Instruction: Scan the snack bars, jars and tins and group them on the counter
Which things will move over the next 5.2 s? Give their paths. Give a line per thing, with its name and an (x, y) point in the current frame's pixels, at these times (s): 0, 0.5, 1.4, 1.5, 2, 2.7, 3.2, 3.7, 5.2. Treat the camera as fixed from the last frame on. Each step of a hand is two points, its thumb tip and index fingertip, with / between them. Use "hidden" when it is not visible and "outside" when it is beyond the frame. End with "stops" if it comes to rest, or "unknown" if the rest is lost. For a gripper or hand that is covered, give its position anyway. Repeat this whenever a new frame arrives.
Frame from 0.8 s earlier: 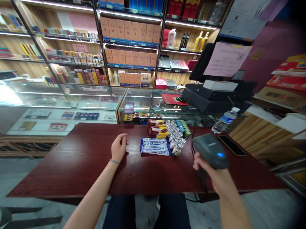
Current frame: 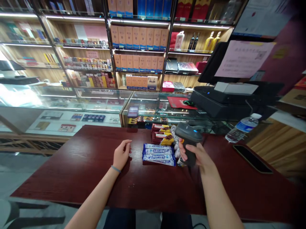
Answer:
dark gray barcode scanner: (189, 136) (192, 161) (195, 172) (195, 179) (202, 191) (192, 176) (160, 170) (155, 173) hidden
blue and white snack bar: (157, 146) (157, 146) (157, 146) (157, 146) (158, 147) (142, 134) (133, 139) (132, 138) (120, 133)
left hand: (129, 144)/(131, 142) (132, 144)/(132, 142) (136, 148)/(136, 146) (142, 153)/(141, 149) (152, 162)/(156, 155) (134, 140)/(135, 139) (127, 142)/(129, 142) (128, 146)/(130, 141) (109, 135)/(114, 133)
right hand: (185, 145)/(179, 142) (184, 170)/(184, 171) (185, 181)/(191, 196) (185, 187)/(192, 204) (189, 199)/(195, 218) (180, 183)/(186, 198) (154, 180)/(157, 173) (148, 185)/(153, 181) unknown

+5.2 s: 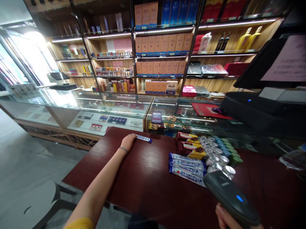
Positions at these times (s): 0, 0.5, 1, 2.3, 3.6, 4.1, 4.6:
dark gray barcode scanner: hidden hidden (238, 198) (251, 215) (193, 154) stops
blue and white snack bar: (186, 158) (186, 158) (186, 158) (180, 149) (162, 140) (147, 141) (144, 140)
left hand: (134, 138)/(138, 137) (133, 138)/(138, 133) (138, 137)/(142, 133) (170, 152)/(170, 150) (157, 143)/(157, 142) (141, 142)/(140, 140) (137, 140)/(139, 141)

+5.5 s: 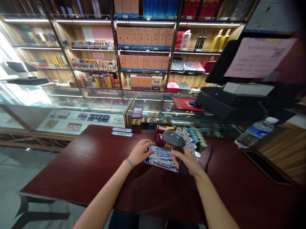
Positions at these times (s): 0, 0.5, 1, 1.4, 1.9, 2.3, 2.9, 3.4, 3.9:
dark gray barcode scanner: (174, 141) (172, 140) (172, 141) (169, 141) (167, 143) (164, 146) (162, 149) (166, 145) (168, 143)
blue and white snack bar: (159, 149) (161, 149) (150, 144) (140, 136) (138, 137) (135, 139) (135, 136) (121, 133) (122, 139)
left hand: (152, 150)/(154, 144) (156, 161)/(158, 152) (144, 147)/(145, 142) (134, 139)/(134, 135) (133, 136)/(136, 137) (131, 137)/(132, 136) (129, 138)/(130, 136) (119, 136)/(121, 130) (114, 141)/(121, 139)
right hand: (170, 150)/(172, 151) (169, 150)/(171, 152) (168, 151)/(167, 150) (166, 151)/(167, 151) (163, 153)/(165, 155) (161, 155)/(162, 155) (159, 158)/(163, 160) (162, 154)/(164, 156) (165, 152)/(167, 154)

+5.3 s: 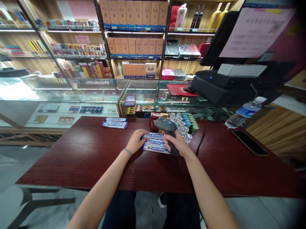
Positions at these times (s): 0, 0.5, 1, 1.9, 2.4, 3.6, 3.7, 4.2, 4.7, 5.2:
dark gray barcode scanner: (166, 126) (165, 126) (163, 128) (158, 132) (160, 130) (161, 129) (162, 128) (160, 128) (181, 142) (179, 143)
blue and white snack bar: (154, 135) (143, 130) (134, 122) (131, 120) (120, 117) (116, 121) stops
left hand: (148, 137)/(150, 134) (135, 130)/(136, 127) (127, 123)/(126, 123) (122, 125)/(122, 125) (113, 119)/(112, 119) (108, 127)/(109, 122) (107, 127)/(109, 122) (148, 141)/(149, 134) (150, 144)/(151, 138) (149, 143)/(150, 138)
right hand: (163, 135)/(163, 134) (162, 135)/(163, 135) (159, 136)/(161, 137) (155, 141)/(161, 145) (157, 138)/(162, 143) (157, 137)/(163, 140) (158, 137)/(163, 140) (156, 137)/(162, 138) (176, 153)/(181, 152) (174, 151)/(178, 153)

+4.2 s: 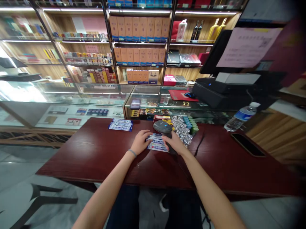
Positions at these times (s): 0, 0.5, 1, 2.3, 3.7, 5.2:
dark gray barcode scanner: (163, 128) (182, 140) (180, 141) (169, 151) (175, 147) (188, 152)
blue and white snack bar: (156, 136) (160, 137) (160, 138) (143, 134) (121, 122) (121, 122)
left hand: (152, 141)/(153, 134) (153, 144)/(155, 138) (153, 142)/(154, 138) (136, 138)/(137, 141) (115, 131)/(116, 127) (153, 151)/(155, 144)
right hand: (160, 136)/(165, 137) (178, 149)/(182, 149) (176, 149)/(180, 151) (164, 161)/(168, 157) (170, 154)/(175, 159) (182, 160)/(187, 163)

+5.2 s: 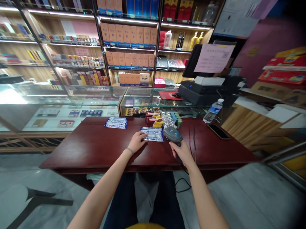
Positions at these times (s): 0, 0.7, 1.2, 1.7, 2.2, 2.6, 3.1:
dark gray barcode scanner: (173, 135) (169, 136) (168, 132) (161, 132) (161, 136) (159, 136) (163, 134)
blue and white snack bar: (152, 130) (150, 131) (139, 126) (139, 127) (138, 128) (138, 129) (123, 122)
left hand: (146, 141)/(148, 135) (144, 140)/(146, 137) (132, 130)/(133, 129) (129, 126)/(130, 132) (129, 127)/(129, 131) (129, 128)/(130, 132) (117, 123)/(115, 121)
right hand: (168, 141)/(172, 144) (165, 142)/(169, 143) (164, 139)/(168, 142) (157, 139)/(162, 140) (158, 143)/(161, 143) (157, 143)/(160, 144) (159, 140)/(164, 144)

